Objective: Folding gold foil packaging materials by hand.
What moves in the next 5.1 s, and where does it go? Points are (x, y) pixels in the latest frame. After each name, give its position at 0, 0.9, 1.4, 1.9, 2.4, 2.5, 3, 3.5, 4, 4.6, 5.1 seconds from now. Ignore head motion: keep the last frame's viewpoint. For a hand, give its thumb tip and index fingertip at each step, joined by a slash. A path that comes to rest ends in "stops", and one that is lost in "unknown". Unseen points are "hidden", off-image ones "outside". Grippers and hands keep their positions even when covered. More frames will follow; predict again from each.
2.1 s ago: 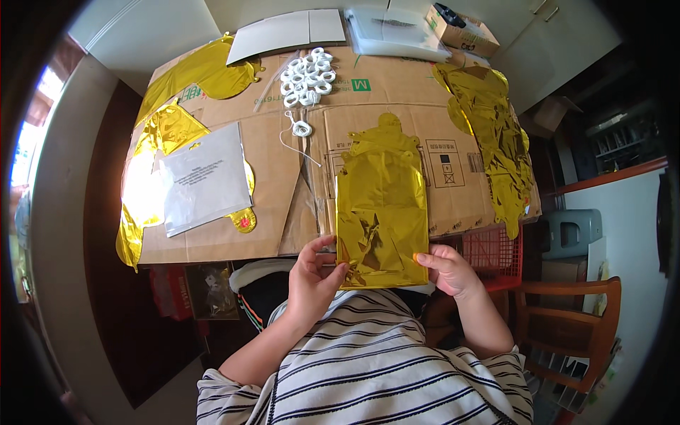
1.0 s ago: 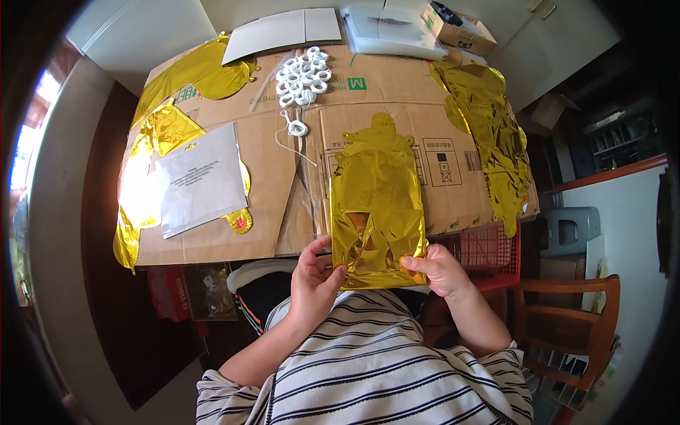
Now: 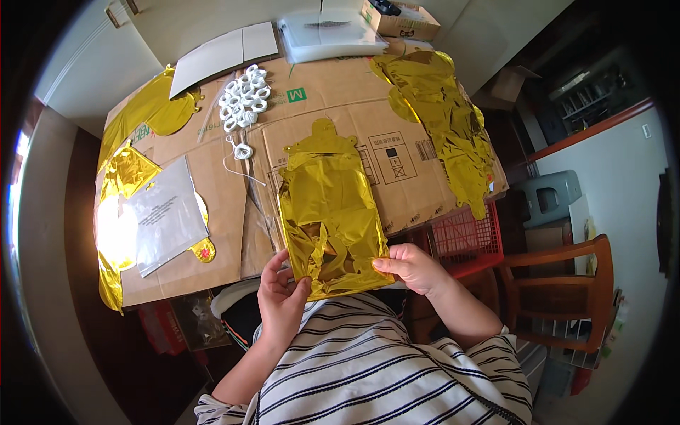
gold foil balloon: (331, 218) (330, 217) (331, 218) (333, 214) (331, 211) (333, 211) (328, 190) (325, 172) (336, 158) stops
left hand: (306, 279)/(288, 250) (306, 278)/(283, 250) (306, 278)/(284, 251) (306, 277)/(277, 245) (310, 286)/(277, 246) (308, 285)/(276, 245) (301, 264)/(271, 215) (307, 223)/(301, 193) (342, 216)/(345, 186) (340, 219)/(335, 178) (331, 225)/(301, 175)
right hand: (373, 260)/(374, 271) (372, 256)/(368, 269) (374, 257)/(369, 266) (377, 264)/(369, 257) (373, 267)/(364, 265) (373, 270)/(366, 271) (378, 243)/(373, 248) (378, 220)/(378, 224) (385, 210)/(388, 218) (364, 208)/(368, 164) (363, 210)/(370, 164)

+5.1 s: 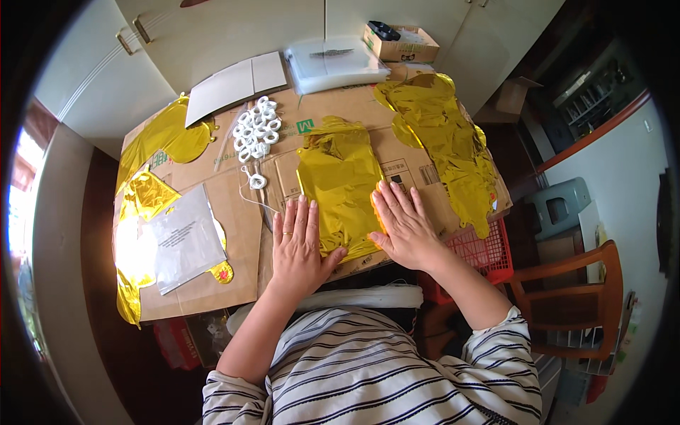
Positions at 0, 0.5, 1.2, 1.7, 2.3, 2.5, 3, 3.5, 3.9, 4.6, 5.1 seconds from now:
gold foil balloon: (341, 188) (345, 189) (341, 183) (344, 183) (343, 179) (343, 182) (344, 184) (346, 195) (355, 220) (352, 230) (350, 232)
left hand: (342, 249)/(312, 203) (356, 280)/(356, 249) (347, 289)/(346, 260) (326, 225)/(332, 203) (328, 123)/(318, 100) (304, 122)/(299, 97) (327, 234)/(320, 185) (328, 238)/(319, 187) (336, 266)/(327, 214) (336, 290)/(335, 246) (328, 278)/(331, 245)

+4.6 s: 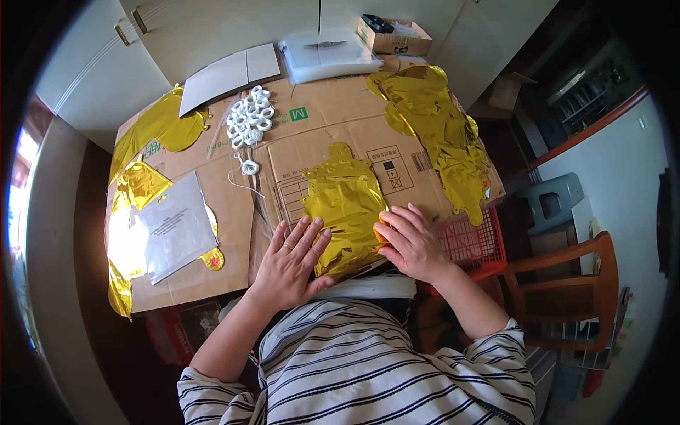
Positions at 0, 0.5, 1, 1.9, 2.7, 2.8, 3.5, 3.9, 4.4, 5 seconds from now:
gold foil balloon: (344, 216) (342, 217) (340, 225) (339, 222) (340, 224) (340, 224) (337, 222) (340, 224) (338, 226) (336, 229)
left hand: (329, 277)/(326, 232) (320, 265)/(322, 230) (318, 268)/(322, 244) (307, 267)/(319, 253) (311, 269)/(317, 262) (311, 269)/(315, 261) (307, 271)/(309, 254) (319, 285)/(308, 274) (322, 278)/(324, 271) (322, 281)/(328, 275)
right hand: (381, 251)/(379, 226) (380, 245)/(378, 222) (377, 248)/(375, 231) (381, 241)/(374, 234) (381, 245)/(377, 240) (382, 246)/(378, 241) (383, 242)/(377, 235) (386, 242)/(378, 234) (377, 253)/(369, 236) (380, 249)/(376, 241)

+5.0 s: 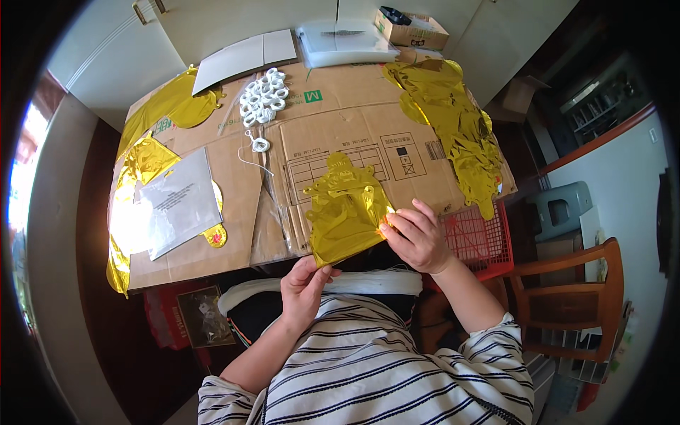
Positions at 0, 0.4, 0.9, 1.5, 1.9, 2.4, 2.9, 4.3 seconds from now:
gold foil balloon: (345, 212) (348, 213) (351, 215) (353, 222) (351, 215) (362, 236) (360, 130) (365, 215)
left hand: (327, 266)/(333, 260) (324, 268)/(323, 251) (327, 273)/(326, 246) (327, 280)/(292, 244) (344, 266)/(346, 259) (341, 277)/(346, 263) (323, 163)/(328, 151) (322, 241)/(331, 226)
right hand: (390, 236)/(386, 227) (389, 239)/(386, 231) (390, 240)/(387, 235) (394, 239)/(389, 234) (389, 236)/(384, 226) (401, 252)/(387, 245) (414, 157)/(401, 145) (403, 218)/(391, 203)

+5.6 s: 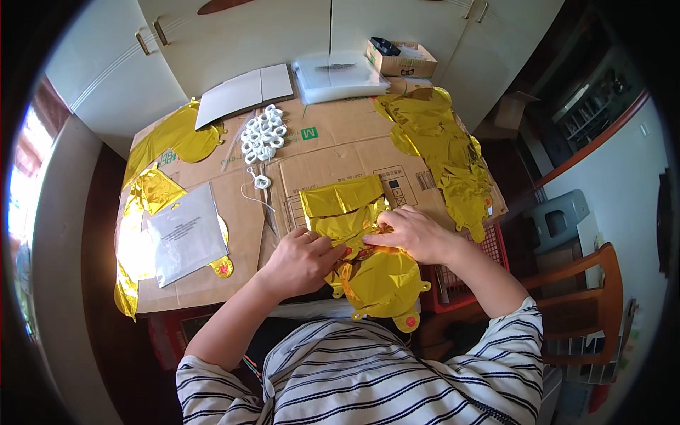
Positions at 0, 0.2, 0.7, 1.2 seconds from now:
gold foil balloon: (361, 244) (360, 243) (352, 199) (346, 206)
left hand: (325, 269)/(343, 250) (324, 266)/(340, 247) (329, 230)/(315, 230) (321, 232)/(307, 214)
right hand: (390, 244)/(367, 241) (391, 243)/(372, 239) (386, 221)/(388, 214) (383, 222)/(382, 195)

